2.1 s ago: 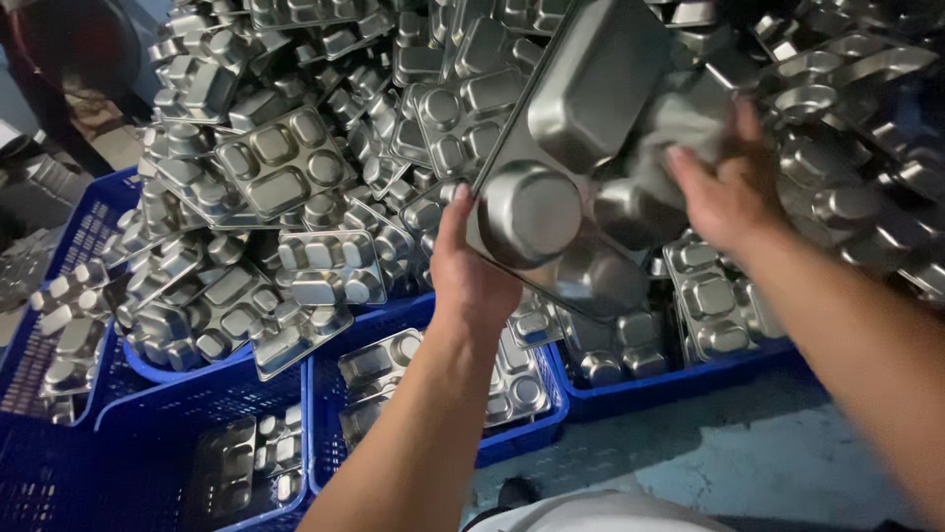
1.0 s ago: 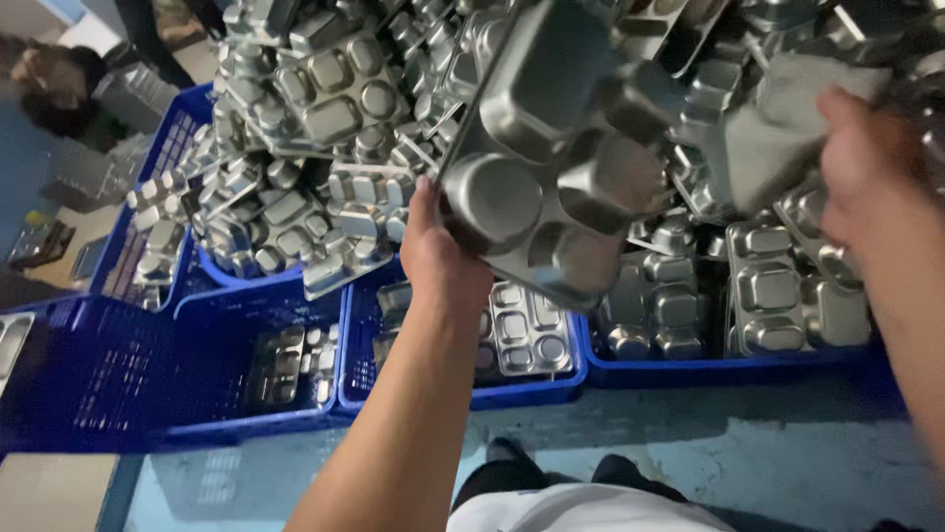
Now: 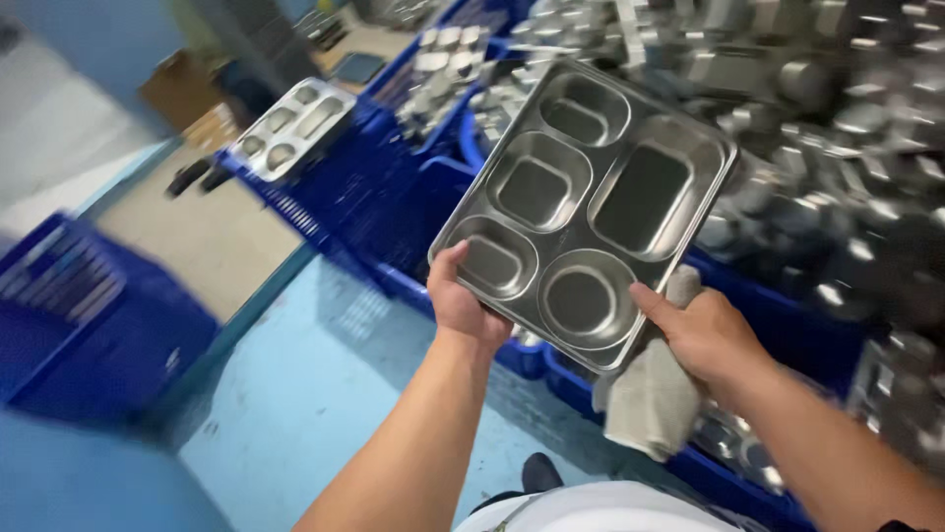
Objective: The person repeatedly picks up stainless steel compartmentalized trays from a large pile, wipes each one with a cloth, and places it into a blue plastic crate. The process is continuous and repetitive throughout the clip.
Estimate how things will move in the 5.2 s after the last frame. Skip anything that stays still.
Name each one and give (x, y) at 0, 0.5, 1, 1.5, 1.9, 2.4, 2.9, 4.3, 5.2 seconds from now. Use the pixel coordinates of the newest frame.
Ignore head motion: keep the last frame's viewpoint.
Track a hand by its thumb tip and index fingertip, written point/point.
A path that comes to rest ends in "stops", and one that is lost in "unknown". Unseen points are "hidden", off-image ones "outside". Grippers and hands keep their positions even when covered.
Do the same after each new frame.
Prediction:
gray wiping cloth: (653, 387) (393, 183) (439, 208) (352, 166) (372, 162) (409, 202) (482, 417) outside outside
steel compartment tray: (583, 214) (330, 209) (276, 147) (266, 104) (261, 108) (264, 95) hidden hidden hidden
left hand: (460, 246)/(493, 226) (295, 224)/(330, 213) (229, 196)/(259, 184) (250, 170)/(255, 167) (284, 142)/(267, 129) (411, 185)/(437, 194) (504, 398)/(515, 413) outside outside
right hand: (639, 300)/(664, 333) (358, 256)/(384, 209) (422, 152)/(421, 179) (344, 128)/(352, 133) (376, 146)/(383, 145) (439, 234)/(459, 240) (488, 421)/(508, 410) outside outside

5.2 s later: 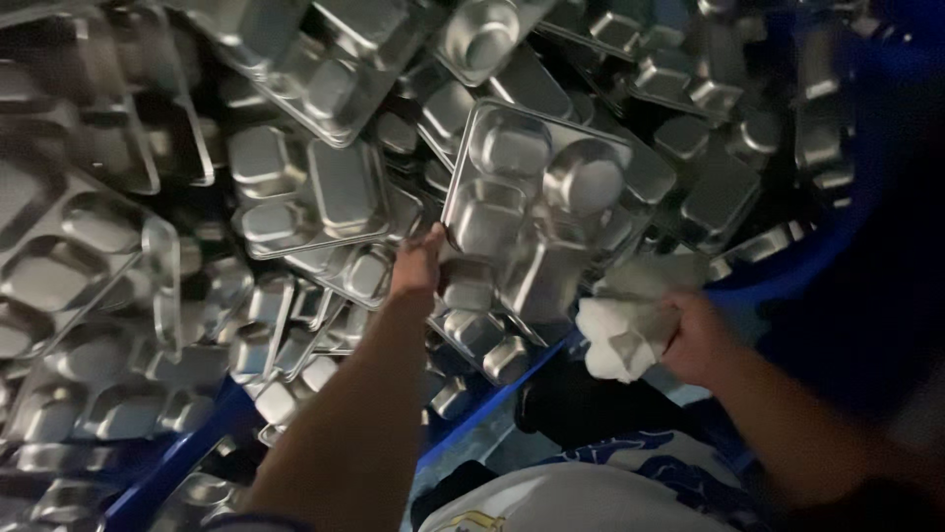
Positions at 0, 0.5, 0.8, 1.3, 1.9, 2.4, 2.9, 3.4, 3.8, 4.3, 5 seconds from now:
gray wiping cloth: (632, 322) (581, 205) (281, 510) outside outside (191, 444) (211, 232) (299, 225) (296, 220) (338, 133) (30, 162)
steel compartment tray: (529, 214) (580, 450) (342, 525) outside outside outside (93, 516) (193, 476) (192, 461) (178, 348) (88, 324)
left hand: (437, 230)/(445, 245) (595, 384)/(546, 261) (128, 437)/(242, 334) outside outside outside outside outside outside/(129, 526) outside/(91, 442) (6, 387)/(141, 372)
right hand: (666, 295)/(646, 303) (636, 219)/(580, 234) outside/(337, 508) outside outside outside/(275, 314) (107, 349)/(289, 199) (251, 295)/(362, 233) (217, 313)/(330, 246) (250, 187)/(359, 188) (46, 230)/(142, 222)

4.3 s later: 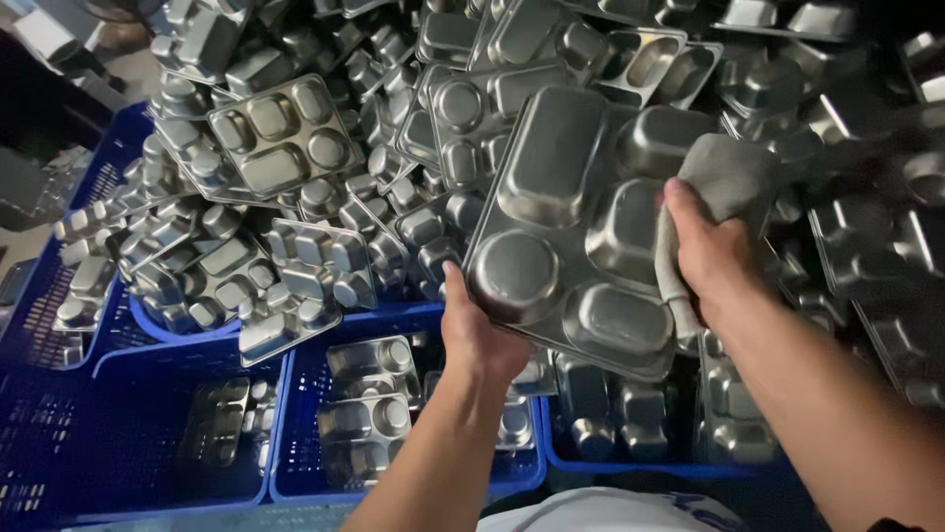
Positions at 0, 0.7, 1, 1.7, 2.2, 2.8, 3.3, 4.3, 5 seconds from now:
gray wiping cloth: (719, 192) (592, 126) (591, 163) (437, 231) (270, 361) (178, 351) outside outside (133, 452)
steel compartment tray: (594, 229) (561, 196) (535, 195) (353, 255) (227, 289) (39, 447) outside outside outside
left hand: (446, 265)/(504, 242) (512, 197)/(533, 230) (611, 254)/(563, 261) (306, 277)/(342, 269) (175, 316)/(237, 301) outside/(36, 406) outside outside (118, 415)/(131, 406)
right hand: (675, 189)/(681, 222) (599, 154)/(578, 170) (596, 142)/(551, 165) (398, 261)/(444, 213) (268, 331)/(302, 313) (159, 375)/(191, 322) outside (10, 414)/(31, 409) (195, 447)/(207, 424)

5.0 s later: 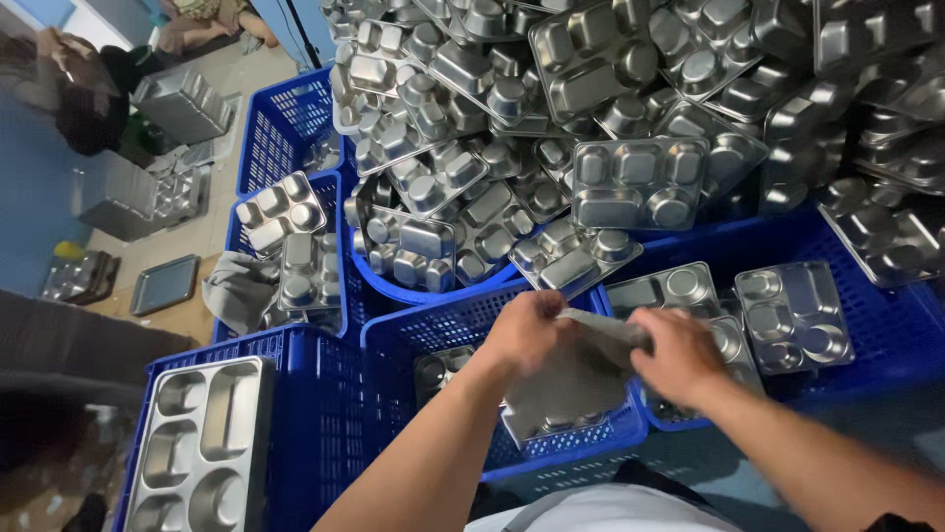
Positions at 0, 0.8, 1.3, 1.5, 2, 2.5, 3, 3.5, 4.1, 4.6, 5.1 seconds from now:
gray wiping cloth: (569, 369) (641, 359) (748, 404) (831, 397) outside outside outside outside outside (903, 87) (813, 99)
steel compartment tray: outside outside outside outside outside outside outside (912, 92) outside outside (804, 131)
left hand: (569, 321)/(564, 314) (693, 417)/(708, 400) (714, 422)/(729, 427) (766, 417)/(753, 432) (840, 329)/(823, 328) (933, 199)/(885, 196) (936, 117)/(896, 60) (845, 176)/(836, 168) (888, 114)/(936, 114) (793, 138)/(827, 105) (581, 183)/(637, 131)
right hand: (634, 352)/(635, 326) (699, 336)/(658, 358) (822, 411)/(763, 384) (922, 399)/(847, 371) outside outside outside outside outside outside/(938, 78) (771, 202)/(752, 157)

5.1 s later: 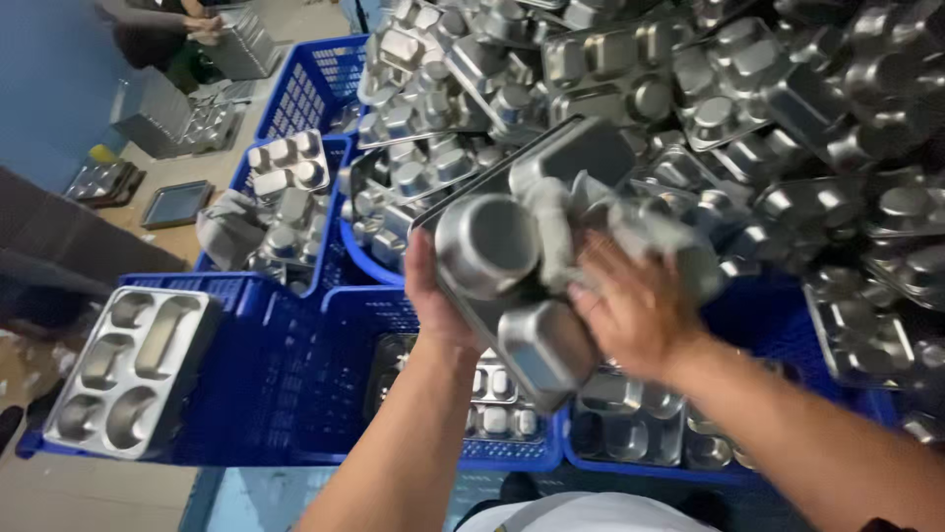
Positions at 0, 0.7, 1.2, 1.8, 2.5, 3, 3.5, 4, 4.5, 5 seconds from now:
gray wiping cloth: (620, 236) (596, 333) (619, 327) (590, 350) (624, 207) (632, 277) (696, 181) (641, 274) (508, 333) (277, 348)
steel compartment tray: (532, 259) (552, 222) (523, 276) (598, 280) (644, 263) (649, 288) (611, 247) (455, 203) (279, 292) (174, 342)
left hand: (412, 239)/(485, 213) (448, 237)/(449, 222) (455, 210)/(500, 213) (549, 212)/(573, 218) (529, 211)/(578, 210) (532, 226)/(581, 222) (519, 192)/(564, 188) (420, 163)/(482, 151) (302, 222)/(373, 213) (230, 229)/(277, 234)
right hand: (570, 308)/(563, 266) (632, 270)/(625, 270) (623, 228)/(600, 258) (554, 312)/(567, 279) (592, 277)/(607, 186) (605, 202)/(595, 227) (667, 203)/(712, 162) (639, 265)/(653, 258) (501, 320)/(527, 329) (224, 458)/(270, 373)

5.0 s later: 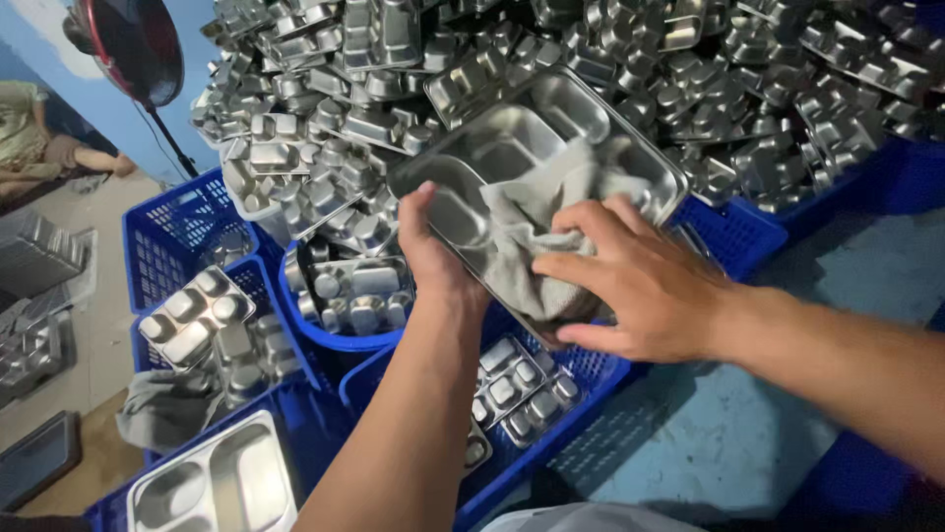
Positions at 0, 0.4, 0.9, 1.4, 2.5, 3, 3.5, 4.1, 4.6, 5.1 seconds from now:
gray wiping cloth: (543, 229) (481, 285) (354, 380) (345, 416) outside (282, 516) outside outside outside outside
steel compartment tray: (539, 199) (444, 234) (348, 269) (329, 507) outside outside outside outside outside outside
left hand: (423, 186)/(459, 170) (341, 234)/(374, 216) (230, 325)/(271, 289) outside outside outside outside outside outside outside
right hand: (565, 350)/(541, 264) (508, 385)/(470, 320) (371, 342)/(356, 341) (356, 419)/(338, 374) outside outside/(294, 524) outside outside outside outside

